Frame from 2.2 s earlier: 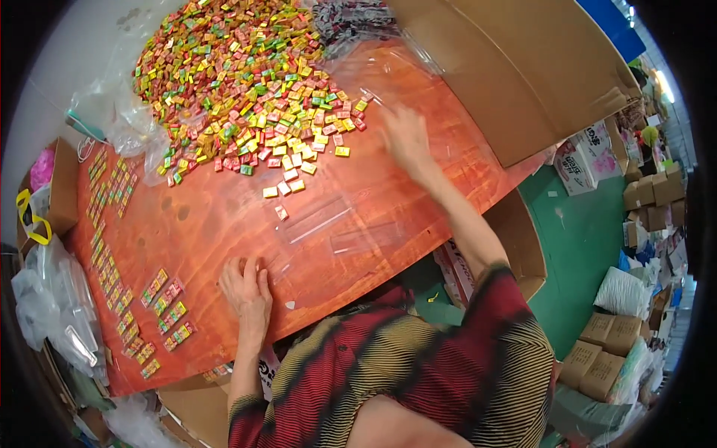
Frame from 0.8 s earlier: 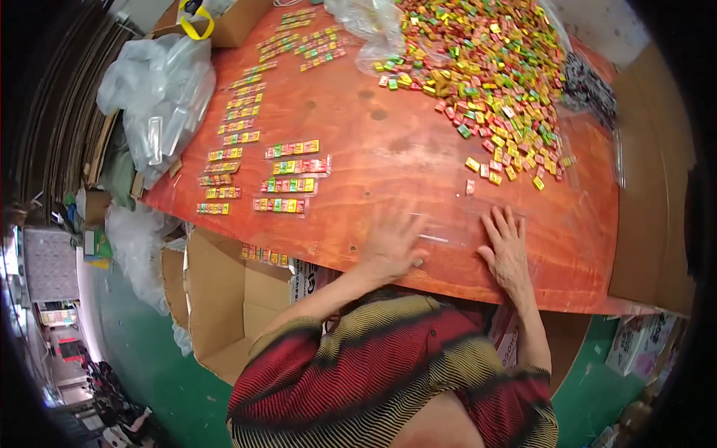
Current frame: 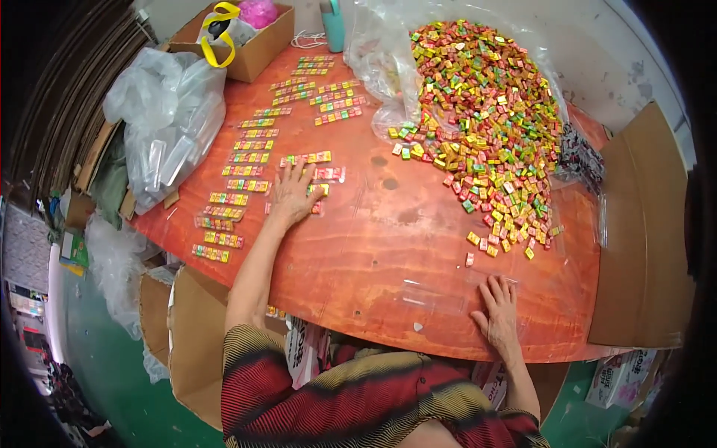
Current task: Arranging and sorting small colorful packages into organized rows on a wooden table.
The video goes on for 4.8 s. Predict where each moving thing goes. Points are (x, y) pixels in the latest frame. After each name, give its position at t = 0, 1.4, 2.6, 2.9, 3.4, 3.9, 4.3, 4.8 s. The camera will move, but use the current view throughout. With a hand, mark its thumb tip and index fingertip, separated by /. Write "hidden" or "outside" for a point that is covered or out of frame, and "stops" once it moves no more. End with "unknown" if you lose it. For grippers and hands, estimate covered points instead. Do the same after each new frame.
tray of colorful packets: (306, 159) (304, 128) stops
tray of colorful packets: (316, 174) (308, 150) (315, 146) (319, 146) (317, 144) (314, 142) stops
tray of colorful packets: (300, 190) (297, 163) (304, 159) (308, 158) (307, 157) (300, 155) stops
tray of colorful packets: (294, 208) (273, 199) (276, 187) (279, 184) (279, 181) (284, 179) stops
left hand: (324, 193)/(313, 167) (361, 138)/(350, 120) (332, 175)/(327, 149) (337, 177)/(333, 150) stops

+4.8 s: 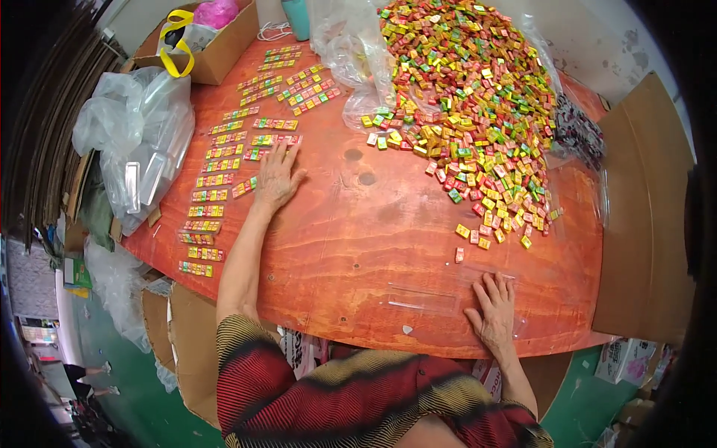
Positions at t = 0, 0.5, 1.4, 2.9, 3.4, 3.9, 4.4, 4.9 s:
clear plastic tray: (421, 299) (421, 299) (393, 295) (401, 298) stops
clear plastic tray: (488, 279) (456, 270) (440, 278) stops
clear plastic tray: (494, 321) (494, 321) (527, 299) stops
row of small colorful packets: hidden hidden hidden hidden (388, 214) (383, 219) (366, 221) (362, 226)
left hand: (307, 171)/(295, 143) (408, 231)/(414, 206) (399, 306)/(397, 282) (389, 218)/(397, 194) (394, 230)/(393, 211) (384, 232)/(385, 214) (369, 234)/(368, 222) (365, 238)/(370, 211)
right hand: (468, 312)/(478, 286) (439, 305)/(445, 278) (497, 305)/(500, 289) (430, 220)/(424, 200) (448, 216)/(451, 210) (420, 211)/(420, 202) (384, 218)/(384, 214) (398, 223)/(395, 210)

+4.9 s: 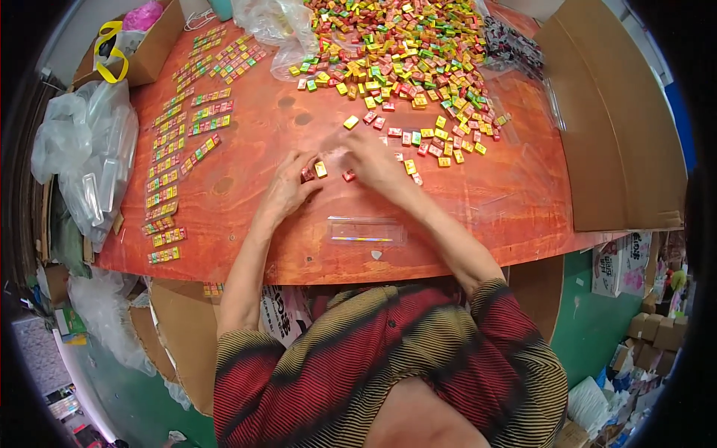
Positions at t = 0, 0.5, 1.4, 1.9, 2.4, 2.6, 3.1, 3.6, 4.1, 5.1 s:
row of small colorful packets: (314, 171) (330, 173) (357, 169) (349, 174) (348, 176) (349, 177) (357, 177) (369, 165) stops
left hand: (319, 183)/(318, 156) (333, 182)/(335, 166) (364, 179)/(363, 160) (354, 183)/(354, 165) (354, 186)/(352, 167) (352, 187)/(351, 168) (362, 190)/(359, 161) (365, 176)/(364, 158) (369, 173)/(368, 155) (372, 173)/(370, 155)
right hand: (347, 160)/(342, 149) (353, 179)/(354, 175) (402, 161)/(398, 151) (369, 172)/(374, 159) (384, 163)/(386, 155) (380, 184)/(375, 175) (386, 160)/(387, 146) (400, 155)/(398, 143) (402, 159)/(403, 152) (411, 181)/(413, 173)

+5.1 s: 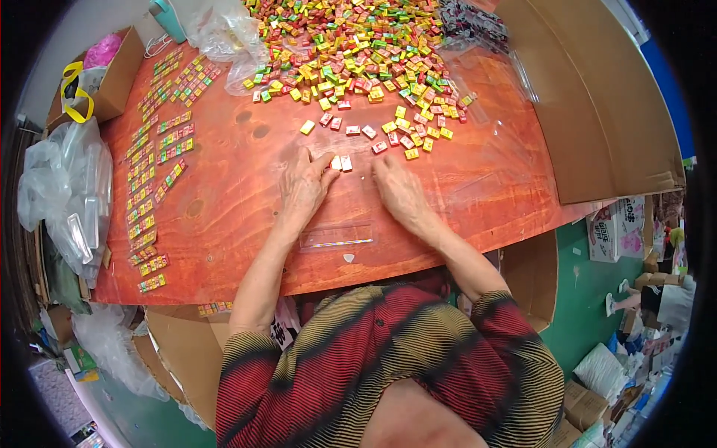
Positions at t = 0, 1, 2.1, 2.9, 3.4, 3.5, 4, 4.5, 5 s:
clear plastic tray: (336, 234) (336, 234) (336, 234) (322, 232) (306, 231) (292, 226) (240, 222) (233, 212) (230, 211)
clear plastic tray: (416, 198) (416, 198) (416, 198) (416, 198) (416, 198) (416, 198) (415, 199) (374, 216) (361, 230)
row of small colorful packets: (337, 164) (341, 163) (338, 236) (323, 233) (307, 232) (294, 227) (242, 222) (233, 212) (230, 211)
left hand: (338, 175)/(334, 156) (338, 175)/(334, 156) (334, 251)/(328, 223) (334, 260)/(316, 218) (332, 264)/(314, 222) (318, 257)/(298, 217) (263, 225)/(242, 201) (260, 214)/(252, 194) (268, 111)/(259, 95)
right hand: (379, 177)/(381, 168) (377, 166)/(382, 148) (361, 245)/(358, 219) (348, 257)/(342, 214) (357, 226)/(353, 208) (363, 201)/(363, 194) (417, 218)/(417, 203) (382, 226)/(377, 216) (315, 117)/(305, 94)

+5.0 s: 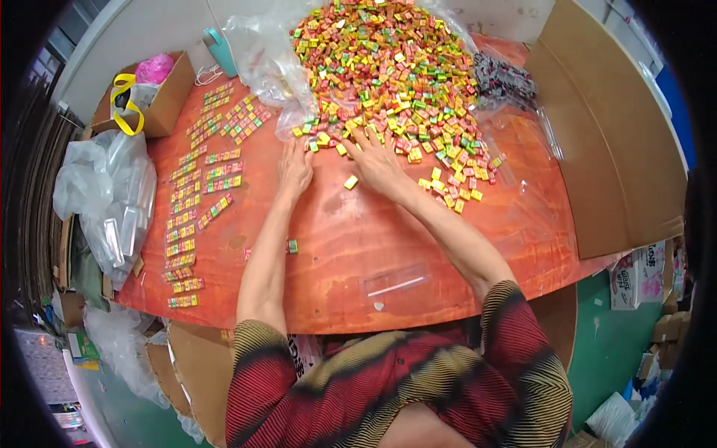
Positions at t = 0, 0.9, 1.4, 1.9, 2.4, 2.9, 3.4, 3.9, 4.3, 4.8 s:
row of small colorful packets: hidden (367, 210) (369, 211) (371, 215) (386, 219) (385, 220) (368, 222) (384, 221) (393, 223) (399, 223)
left hand: (315, 156)/(308, 139) (357, 214)/(361, 196) (355, 214)/(361, 201) (370, 225)/(370, 206) (379, 232)/(382, 212) (356, 229)/(356, 210) (366, 234)/(364, 212) (381, 237)/(381, 208) (391, 236)/(391, 213) (394, 235)/(395, 215)
right hand: (359, 168)/(351, 145) (383, 214)/(378, 206) (397, 225)/(396, 218) (385, 222)/(383, 213) (418, 213)/(417, 207) (404, 219)/(408, 209) (376, 230)/(374, 213) (395, 228)/(394, 208) (438, 228)/(439, 221) (446, 215)/(447, 211)

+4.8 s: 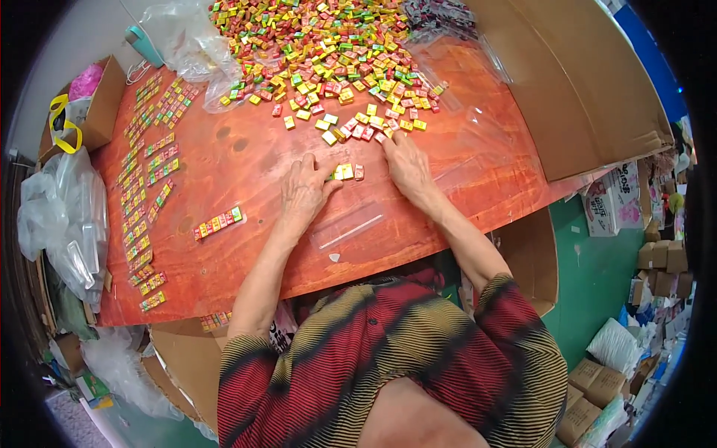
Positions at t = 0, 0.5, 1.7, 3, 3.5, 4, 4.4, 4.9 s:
row of small colorful packets: (342, 172) (342, 172) (331, 175) (342, 176) (338, 178) (335, 176) (346, 221) (347, 223)
left hand: (340, 186)/(336, 165) (339, 185)/(335, 165) (327, 191)/(323, 170) (328, 196)/(319, 162) (318, 197)/(313, 170) (326, 189)/(328, 169) (343, 237)/(337, 214) (346, 246)/(333, 223)
right hand: (391, 155)/(392, 150) (373, 164)/(379, 154) (345, 181)/(347, 157) (372, 183)/(360, 148) (371, 178)/(368, 154) (352, 182)/(345, 166) (366, 224)/(358, 203) (374, 251)/(369, 215)

